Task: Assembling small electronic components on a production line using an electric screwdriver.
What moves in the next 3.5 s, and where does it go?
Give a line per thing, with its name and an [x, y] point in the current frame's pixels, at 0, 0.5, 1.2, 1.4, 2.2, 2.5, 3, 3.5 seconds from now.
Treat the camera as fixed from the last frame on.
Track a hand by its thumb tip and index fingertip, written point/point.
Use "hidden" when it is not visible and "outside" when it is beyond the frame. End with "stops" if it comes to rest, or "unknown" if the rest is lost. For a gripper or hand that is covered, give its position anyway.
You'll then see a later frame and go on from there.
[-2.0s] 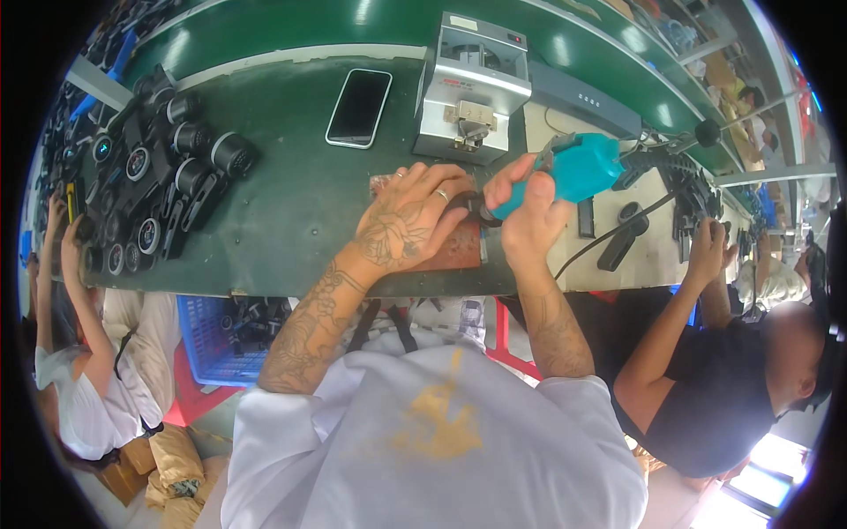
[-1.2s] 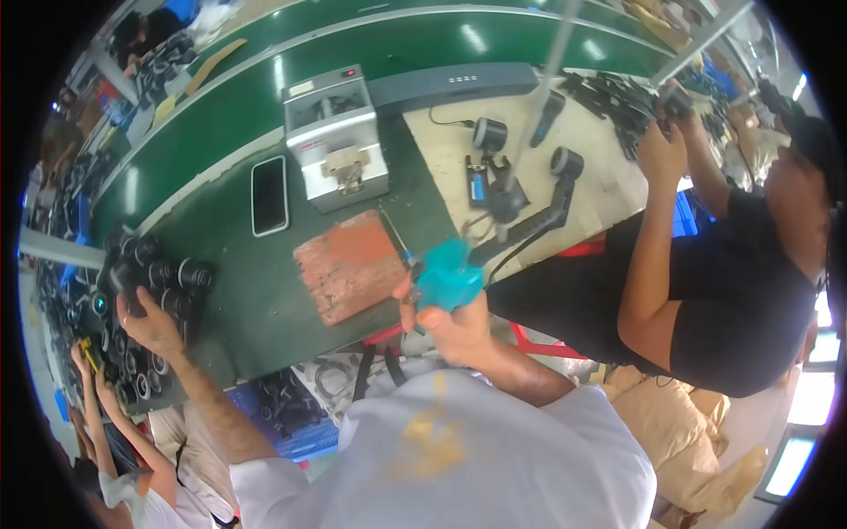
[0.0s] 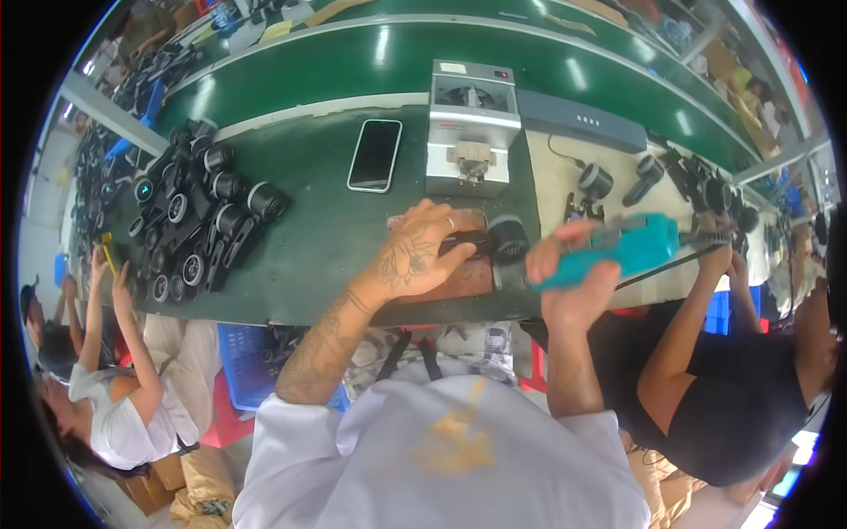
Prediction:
teal electric screwdriver: [615, 251] [520, 124] [537, 168] [539, 172] [521, 123] [558, 165] [543, 195] [574, 219]
black handheld fan: [484, 242] [474, 242] [471, 242] [473, 242] [474, 238] [476, 236] [475, 238] [489, 268]
left hand: [470, 247]/[476, 225] [475, 254]/[474, 222] [474, 255]/[471, 221] [476, 255]/[470, 222] [469, 246]/[473, 222] [464, 242]/[467, 220] [465, 246]/[467, 223] [465, 279]/[473, 257]
right hand: [613, 268]/[554, 226] [490, 125]/[480, 121] [513, 168]/[496, 165] [511, 174]/[496, 175] [487, 121]/[483, 123] [527, 156]/[505, 155] [519, 197]/[505, 195] [578, 221]/[538, 209]

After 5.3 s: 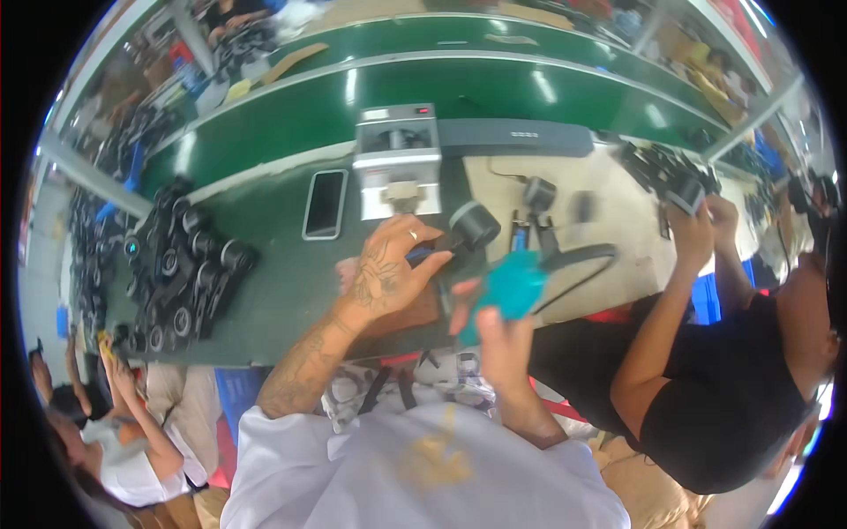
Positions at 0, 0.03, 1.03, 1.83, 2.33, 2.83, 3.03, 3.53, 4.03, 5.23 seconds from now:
teal electric screwdriver: [506, 291] [511, 287] [443, 159] [454, 189] [444, 198] [439, 151] [429, 157] [462, 209] [460, 218] [507, 287]
black handheld fan: [453, 238] [438, 246] [409, 269] [406, 271] [397, 271] [405, 269] [402, 272] [403, 268] [406, 266] hidden
left hand: [447, 256]/[438, 240] [436, 262]/[427, 246] [415, 281]/[409, 253] [415, 281]/[410, 254] [408, 283]/[403, 255] [409, 278]/[407, 254] [408, 276]/[408, 254] [406, 276]/[407, 255] [406, 275]/[406, 251] [141, 325]/[136, 303]
right hand: [478, 311]/[458, 291] [491, 301]/[464, 279] [403, 172]/[401, 158] [424, 196]/[418, 190] [410, 213]/[415, 215] [405, 162]/[402, 160] [397, 166]/[395, 167] [434, 216]/[427, 210] [428, 232]/[428, 229] [493, 296]/[475, 271]

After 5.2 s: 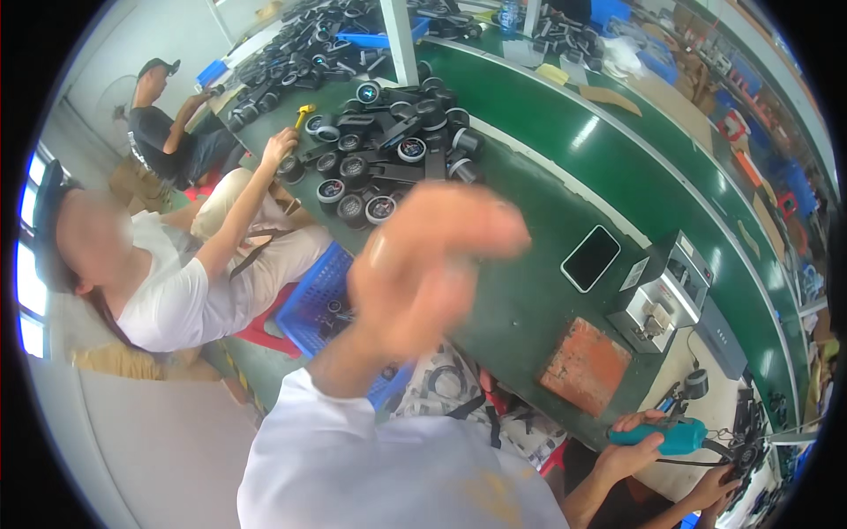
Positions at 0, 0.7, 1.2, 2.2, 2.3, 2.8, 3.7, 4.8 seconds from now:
teal electric screwdriver: [666, 435] [664, 450] [654, 442] [659, 454] [664, 456] [658, 440] [649, 433] [663, 475]
black handheld fan: hidden hidden [702, 422] [702, 422] [702, 422] [702, 422] [702, 422] [684, 417]
left hand: [467, 221]/[485, 196] [494, 267]/[518, 257] [663, 335]/[676, 340] [693, 328]/[690, 348] [698, 318]/[692, 341] [641, 252]/[640, 301] [665, 267]/[651, 315] [662, 418]/[671, 406]
right hand: [661, 436]/[650, 407] [659, 446]/[651, 420] [643, 449]/[632, 418] [652, 464]/[641, 434] [654, 466]/[644, 437] [652, 451]/[641, 422] [624, 426]/[632, 410] [654, 470]/[654, 452]

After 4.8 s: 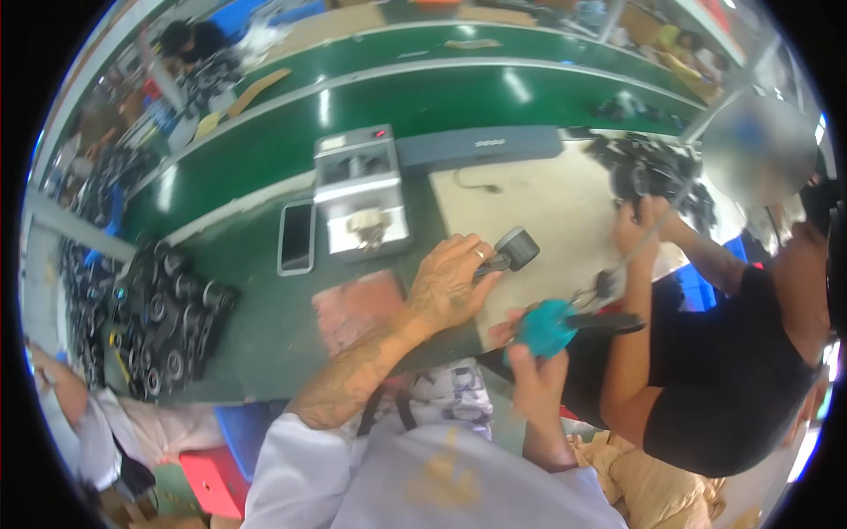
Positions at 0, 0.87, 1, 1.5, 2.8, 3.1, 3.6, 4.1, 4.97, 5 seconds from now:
teal electric screwdriver: [544, 329] [436, 249] [427, 213] [381, 185] [406, 216] [383, 175] [418, 216] [425, 252] [503, 320] [499, 319]
black handheld fan: [500, 259] [381, 308] [381, 300] [376, 303] [376, 300] [376, 300] [377, 301] [377, 302] [361, 295] [335, 299]
left hand: [494, 275]/[489, 257] [396, 315]/[391, 296] [392, 306]/[388, 289] [400, 314]/[389, 282] [398, 312]/[385, 283] [392, 307]/[385, 283] [386, 303]/[386, 282] [387, 307]/[385, 287] [379, 315]/[372, 305] [356, 313]/[354, 307]
right hand: [515, 343]/[511, 316] [414, 271]/[396, 231] [399, 230]/[390, 200] [352, 203]/[358, 193] [380, 229]/[381, 228] [356, 192]/[359, 186] [388, 233]/[384, 220] [399, 269]/[401, 254] [540, 317]/[492, 281] [539, 317]/[489, 284]

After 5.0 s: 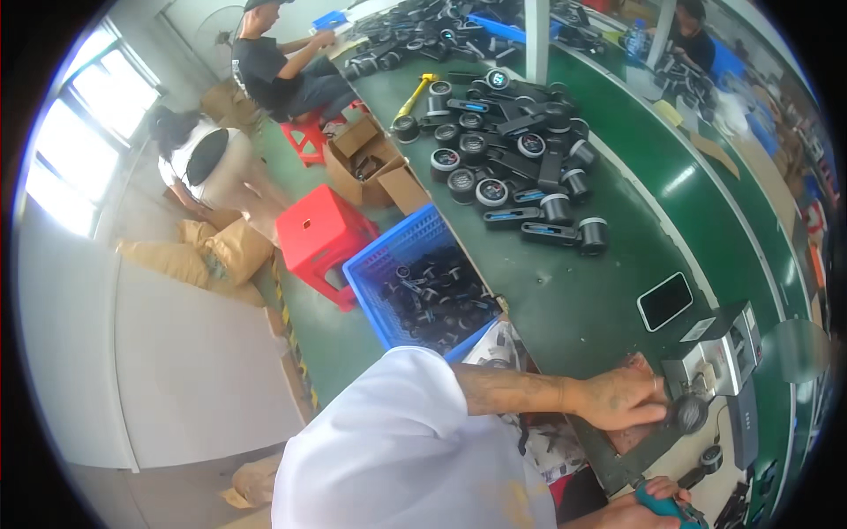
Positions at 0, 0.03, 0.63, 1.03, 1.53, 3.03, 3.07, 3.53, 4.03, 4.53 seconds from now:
teal electric screwdriver: [666, 505] [666, 502] [668, 478] [673, 486] [669, 494] outside outside [672, 521] [740, 446] [745, 386]
black handheld fan: [672, 410] [673, 396] [499, 216] [460, 173] [463, 158] hidden hidden hidden hidden hidden
black handheld fan: [703, 467] [703, 467] [703, 467] [703, 467] [703, 467] [709, 467] [708, 464] [697, 471] [665, 431] [664, 416]
left hand: [644, 417]/[643, 401] [647, 402]/[642, 392] [487, 208]/[505, 243] [449, 166]/[475, 188] [455, 147]/[476, 175] [691, 479]/[701, 446] [689, 479]/[702, 446] [665, 454]/[675, 443] [638, 424]/[653, 405] [639, 425]/[657, 401]
right hand: [678, 526]/[687, 484] [678, 526]/[686, 483] [686, 491]/[678, 463] [673, 494]/[673, 457] [667, 500]/[667, 464] [623, 527]/[626, 509] outside/[627, 510] [669, 520]/[666, 501] [737, 436]/[733, 405] [737, 377]/[731, 362]

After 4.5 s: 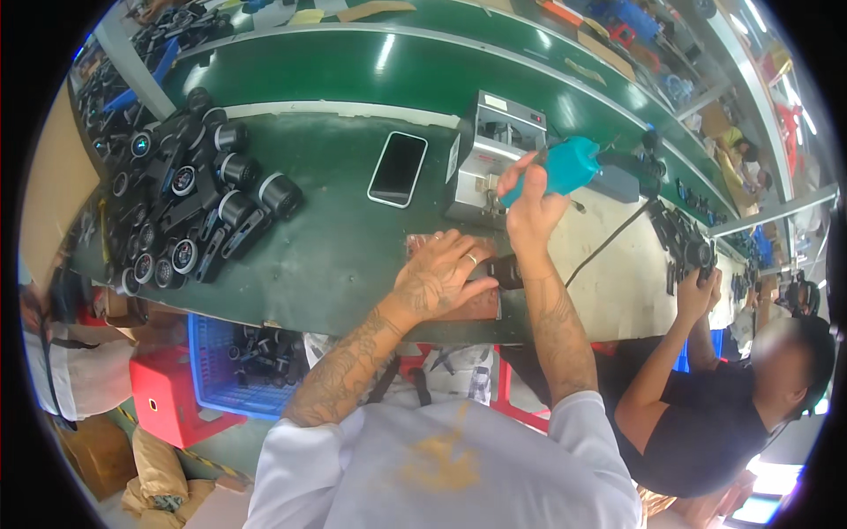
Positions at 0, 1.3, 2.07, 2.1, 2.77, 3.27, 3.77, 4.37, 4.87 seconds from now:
teal electric screwdriver: [559, 168] [568, 205] [593, 221] [592, 227] [572, 246] [599, 269] [596, 340] [600, 354] [592, 289]
black handheld fan: [492, 270] [485, 266] [493, 266] [494, 266] [492, 268] [502, 298] [167, 154] hidden hidden
black handheld fan: hidden hidden hidden hidden [600, 247] [600, 247] [600, 247] [593, 246] [495, 273]
left hand: [491, 285]/[487, 252] [488, 282]/[481, 251] [484, 274]/[484, 252] [484, 274]/[483, 253] [482, 275]/[486, 254] [475, 302]/[485, 280] [183, 167]/[176, 161] [607, 268]/[594, 249] [487, 281]/[485, 275]
right hand: [537, 170]/[522, 161] [551, 207]/[527, 199] [566, 216]/[540, 206] [565, 224]/[539, 212] [552, 254]/[527, 242] [599, 270]/[562, 253] [586, 350]/[556, 326] [588, 368]/[565, 337] [569, 296]/[574, 271]

